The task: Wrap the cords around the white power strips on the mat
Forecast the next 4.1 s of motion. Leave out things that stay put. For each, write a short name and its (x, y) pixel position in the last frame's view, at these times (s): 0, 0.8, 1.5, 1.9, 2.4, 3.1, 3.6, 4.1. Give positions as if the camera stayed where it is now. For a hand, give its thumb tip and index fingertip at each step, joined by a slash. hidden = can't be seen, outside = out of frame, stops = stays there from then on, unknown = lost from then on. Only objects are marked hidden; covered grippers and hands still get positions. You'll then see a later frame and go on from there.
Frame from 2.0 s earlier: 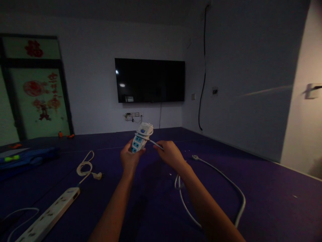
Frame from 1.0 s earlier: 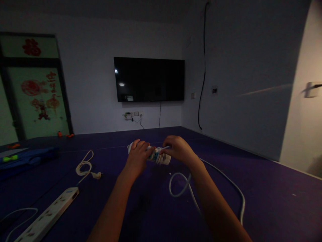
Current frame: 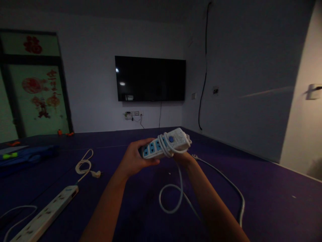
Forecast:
white power strip with blue sockets: (162, 146) (132, 134) (137, 148) (143, 151) (146, 162) (162, 171) (150, 155) (153, 145)
right hand: (161, 143)/(162, 152) (152, 156)/(149, 158) (157, 150)/(154, 151) (161, 144)/(159, 145) (154, 149)/(152, 149) (165, 153)/(166, 155) (167, 150)/(162, 141) (164, 146)/(162, 148)

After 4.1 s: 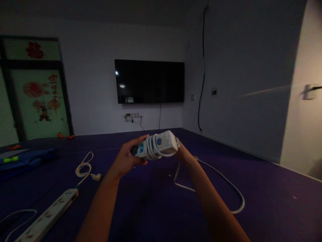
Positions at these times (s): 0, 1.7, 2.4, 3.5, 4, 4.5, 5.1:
white power strip with blue sockets: (152, 147) (139, 138) (138, 151) (160, 162) (162, 159) (149, 140) (142, 137)
left hand: (146, 161)/(149, 137) (137, 149)/(131, 134) (133, 157)/(139, 144) (145, 164)/(161, 150) (152, 166)/(155, 137) (151, 156)/(140, 129) (146, 147)/(137, 132)
right hand: (164, 147)/(162, 150) (154, 159)/(150, 161) (158, 150)/(155, 151) (166, 138)/(165, 137) (162, 140)/(160, 141) (158, 147)/(154, 151) (155, 151)/(149, 146)

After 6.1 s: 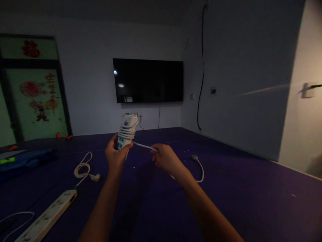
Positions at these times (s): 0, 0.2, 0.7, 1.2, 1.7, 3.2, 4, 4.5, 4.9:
white power strip with blue sockets: (126, 133) (129, 135) (141, 142) (157, 163) (162, 169) (161, 141) (134, 133) (142, 138) (150, 152)
left hand: (133, 142)/(119, 133) (134, 144)/(122, 134) (135, 153)/(137, 137) (144, 162)/(160, 144) (146, 167)/(164, 148) (160, 157)/(153, 138) (138, 143)/(125, 135) (141, 148)/(134, 137) (145, 159)/(152, 144)
right hand: (153, 152)/(149, 156) (152, 148)/(150, 154) (150, 151)/(149, 151) (158, 153)/(159, 150) (161, 159)/(165, 153) (157, 144)/(156, 145) (149, 147)/(150, 151) (150, 152)/(152, 154) (155, 157)/(156, 154)

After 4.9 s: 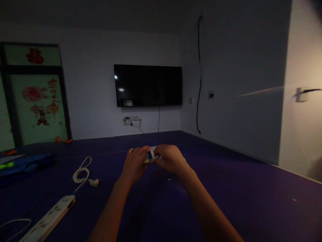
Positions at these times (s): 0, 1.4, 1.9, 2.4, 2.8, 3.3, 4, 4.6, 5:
white power strip with blue sockets: (150, 155) (175, 174) (144, 136) (124, 133) (135, 138) (144, 143) (144, 140) (167, 168) (184, 186)
left hand: (144, 162)/(152, 148) (167, 187)/(168, 151) (145, 146)/(135, 134) (128, 141)/(116, 135) (138, 148)/(128, 139) (146, 152)/(135, 141) (147, 152)/(135, 146) unknown
right hand: (155, 160)/(155, 157) (163, 156)/(161, 158) (156, 152)/(158, 163) (161, 146)/(171, 154) (154, 149)/(165, 157) (152, 162)/(163, 167) (151, 164)/(163, 171) (159, 159)/(166, 160) (175, 164)/(177, 164)

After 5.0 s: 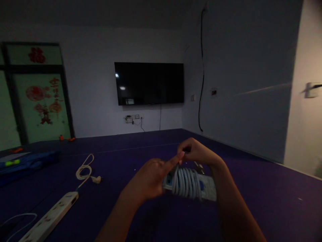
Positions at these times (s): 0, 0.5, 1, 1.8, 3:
white power strip with blue sockets: (185, 184) (190, 191) (156, 139) (142, 140) (147, 136)
left hand: (164, 183)/(181, 154) (171, 194)/(181, 153) (157, 156)/(145, 134) (143, 151)/(135, 140) (153, 153)/(144, 143)
right hand: (176, 161)/(179, 162) (171, 161)/(169, 164) (159, 157)/(159, 157) (150, 173)/(145, 160) (151, 151)/(151, 144)

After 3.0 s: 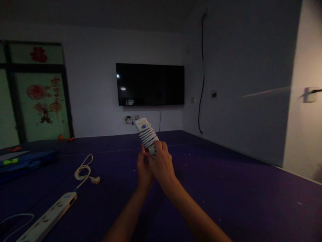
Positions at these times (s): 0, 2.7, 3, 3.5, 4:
white power strip with blue sockets: (148, 137) (204, 168) stops
long white power strip: (48, 219) (48, 219) (48, 219) (48, 219) (45, 227)
left hand: (154, 155)/(144, 144) (110, 143)/(108, 141) unknown
right hand: (152, 153)/(152, 146) (223, 163)/(226, 159) (203, 147)/(201, 143) (174, 176)/(173, 177) (170, 180)/(169, 181)

